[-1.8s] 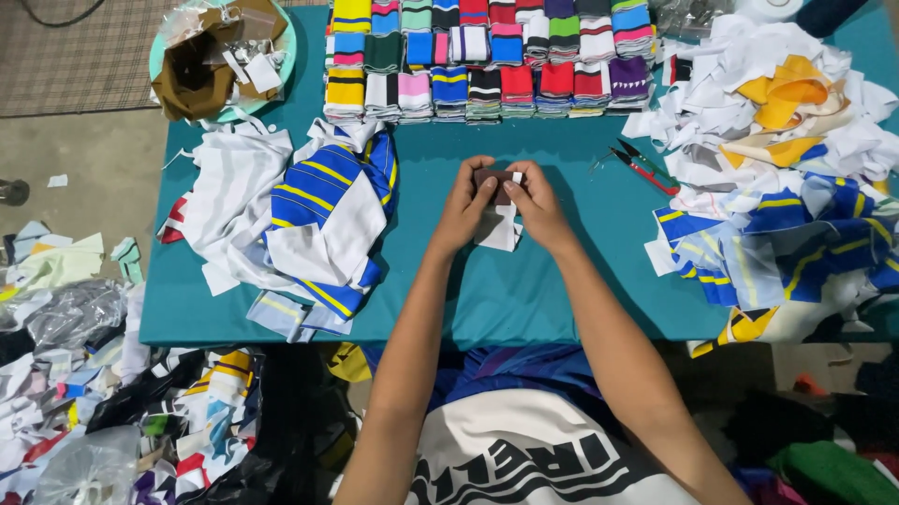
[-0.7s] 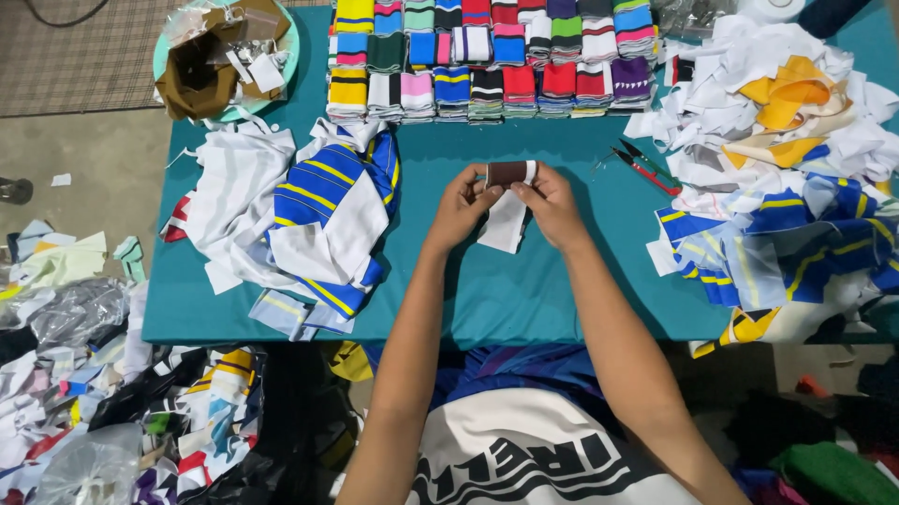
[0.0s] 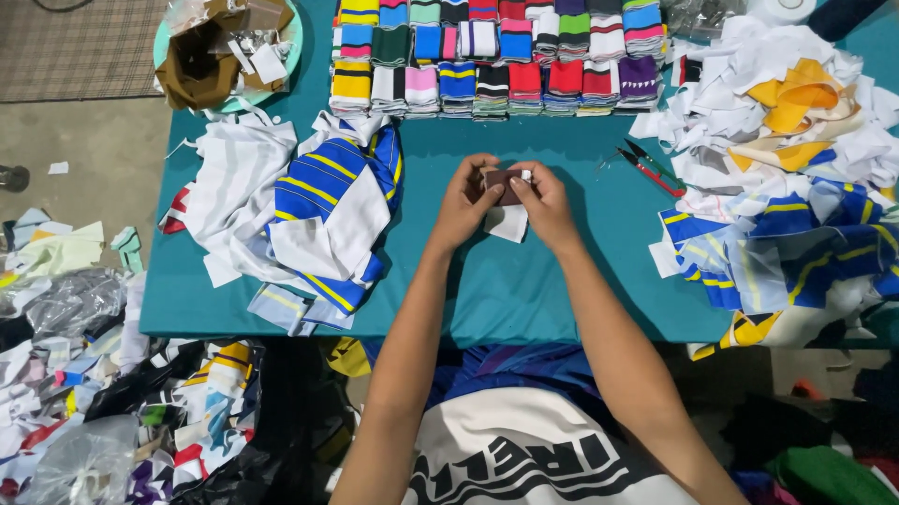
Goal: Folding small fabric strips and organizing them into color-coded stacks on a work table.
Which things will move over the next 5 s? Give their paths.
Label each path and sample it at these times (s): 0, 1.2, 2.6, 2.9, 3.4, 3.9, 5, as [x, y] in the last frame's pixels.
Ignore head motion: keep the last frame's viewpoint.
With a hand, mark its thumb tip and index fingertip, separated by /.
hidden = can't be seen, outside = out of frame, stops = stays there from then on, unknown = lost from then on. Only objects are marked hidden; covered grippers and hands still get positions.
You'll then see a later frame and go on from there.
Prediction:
brown and white fabric strip: [507, 202] [505, 191] [508, 187] [508, 195] [504, 189] [503, 180] [517, 192]
left hand: [501, 185]/[500, 161] [502, 180]/[501, 176] [503, 182]/[508, 176] [480, 177]/[500, 176] [496, 183]/[491, 159] [497, 182]/[503, 173] [505, 187]/[503, 178]

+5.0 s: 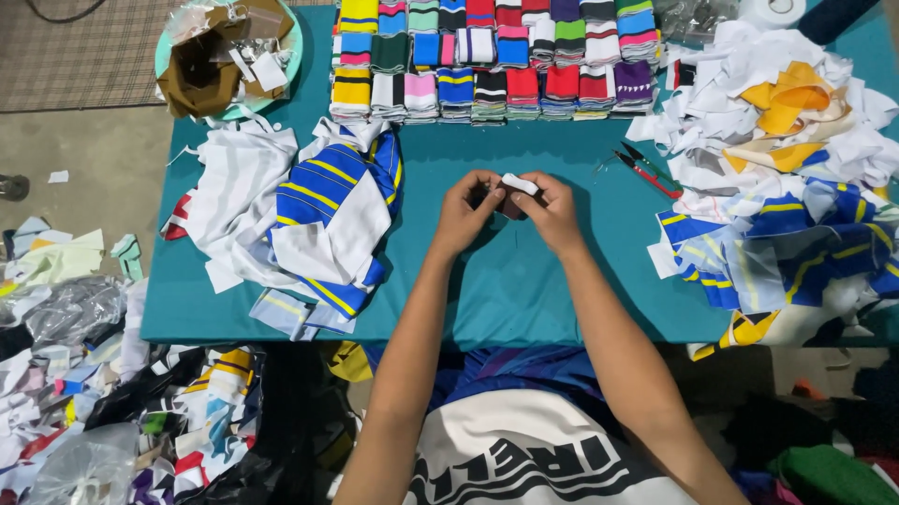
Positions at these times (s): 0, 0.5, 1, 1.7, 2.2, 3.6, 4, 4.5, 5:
brown and white fabric strip: [515, 195] [516, 188] [452, 86] [426, 86] stops
grey and white fabric strip: hidden hidden hidden hidden hidden hidden hidden [688, 151] [551, 181]
twisted white fabric scrap: hidden hidden hidden hidden hidden hidden hidden [700, 168] [591, 207]
left hand: [503, 190]/[502, 181] [501, 187]/[502, 181] [441, 85]/[440, 84] [418, 81]/[404, 74] [436, 100]/[440, 77] [485, 183]/[486, 182] [484, 183]/[488, 181] [482, 183]/[484, 181] [506, 193]/[503, 192]
right hand: [510, 192]/[514, 184] [517, 182]/[516, 173] [526, 180]/[522, 168] [529, 180]/[523, 167] [528, 179]/[521, 170] [562, 173]/[557, 169] [705, 186]/[716, 169] [682, 168]/[689, 160] [485, 231]/[483, 229]

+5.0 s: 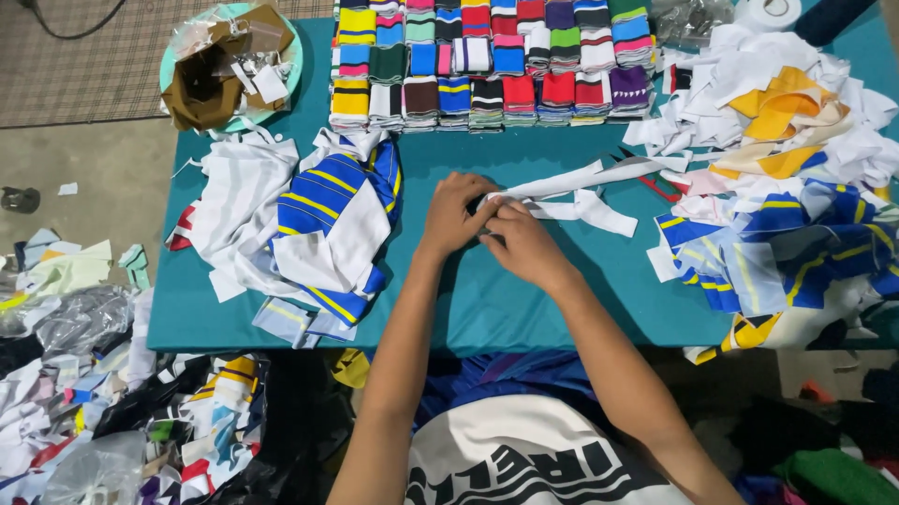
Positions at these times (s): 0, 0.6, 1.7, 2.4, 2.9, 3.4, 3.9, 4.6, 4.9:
grey and white fabric strip: [548, 185] [470, 169] [468, 166] [469, 168] [487, 175] [495, 175] [551, 192] [609, 119] [551, 211]
twisted white fabric scrap: [587, 210] [557, 210] [572, 218] [678, 196] [650, 200] stops
left hand: [503, 197]/[501, 197] [422, 163]/[428, 155] [447, 168]/[428, 147] [441, 167]/[431, 151] [458, 178]/[462, 142] [488, 158]/[451, 137] [517, 206]/[547, 200] [528, 270]/[493, 202] [540, 224]/[555, 144]
right hand: [483, 236]/[482, 233] [572, 206]/[573, 206] [543, 222]/[536, 214] [772, 158]/[787, 154] [516, 201]/[521, 174] [514, 251]/[520, 244] [581, 177]/[574, 165] [728, 25]/[647, 14] [582, 175]/[555, 201]

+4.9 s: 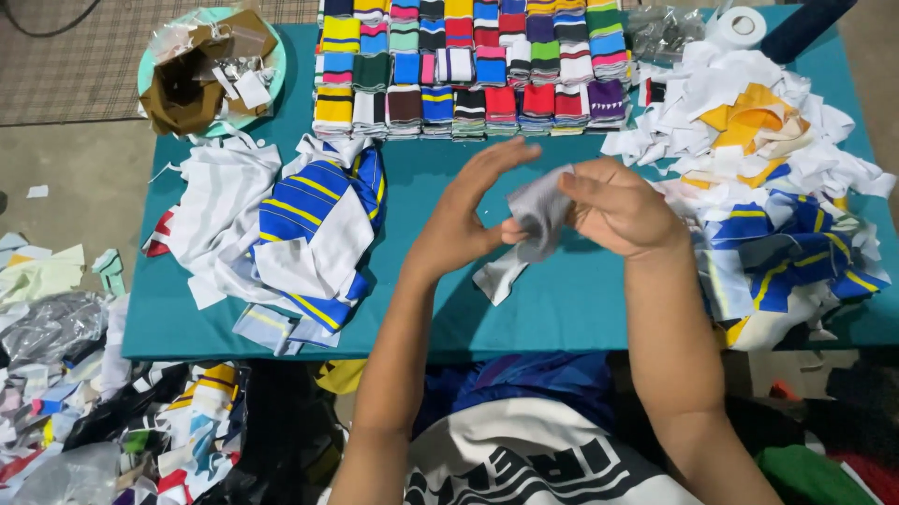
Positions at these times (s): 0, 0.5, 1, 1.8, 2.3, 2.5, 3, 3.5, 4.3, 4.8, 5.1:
grey and white fabric strip: [534, 217] [586, 144] [582, 148] [536, 160] [497, 232] [502, 251] [487, 245] stops
left hand: [523, 231]/[538, 153] [551, 253]/[552, 244] [531, 236]/[550, 229] [494, 283]/[482, 218] [502, 228]/[499, 227] [504, 251]/[507, 240] [500, 194]/[506, 181] [498, 192]/[496, 189] [499, 195]/[499, 194] [501, 198]/[501, 191] [493, 193]/[496, 193]
right hand: [565, 183]/[538, 208] [664, 62]/[597, 51] [680, 27]/outside [609, 77]/[554, 57] [525, 181]/[500, 203] [514, 203]/[534, 235] [513, 186]/[507, 196] [513, 195]/[506, 199] [514, 199]/[506, 201] [513, 192]/[506, 194] [512, 190]/[504, 196]

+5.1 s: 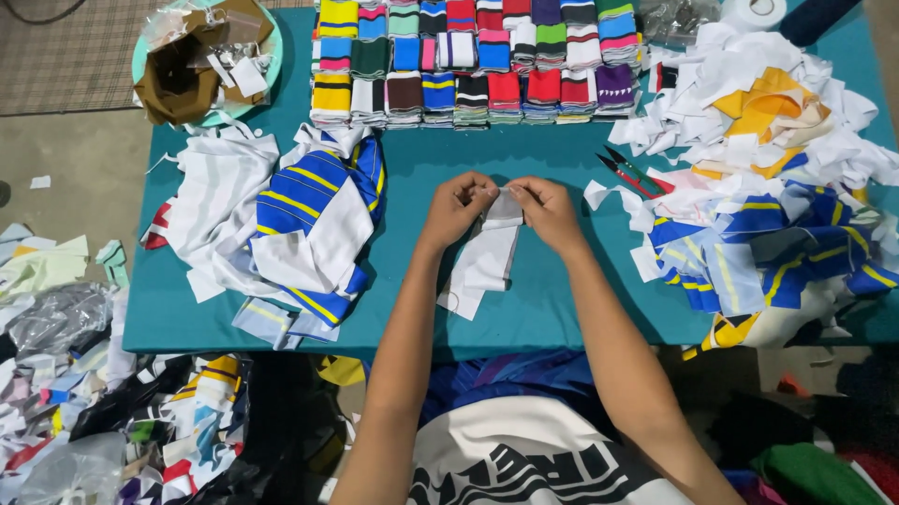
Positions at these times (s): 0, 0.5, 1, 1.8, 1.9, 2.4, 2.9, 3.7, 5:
left hand: [494, 189]/[497, 188] [502, 196]/[500, 187] [502, 201]/[496, 200] [502, 191]/[491, 197] [504, 187]/[493, 191] [505, 183]/[493, 188] [494, 186]/[503, 178] stops

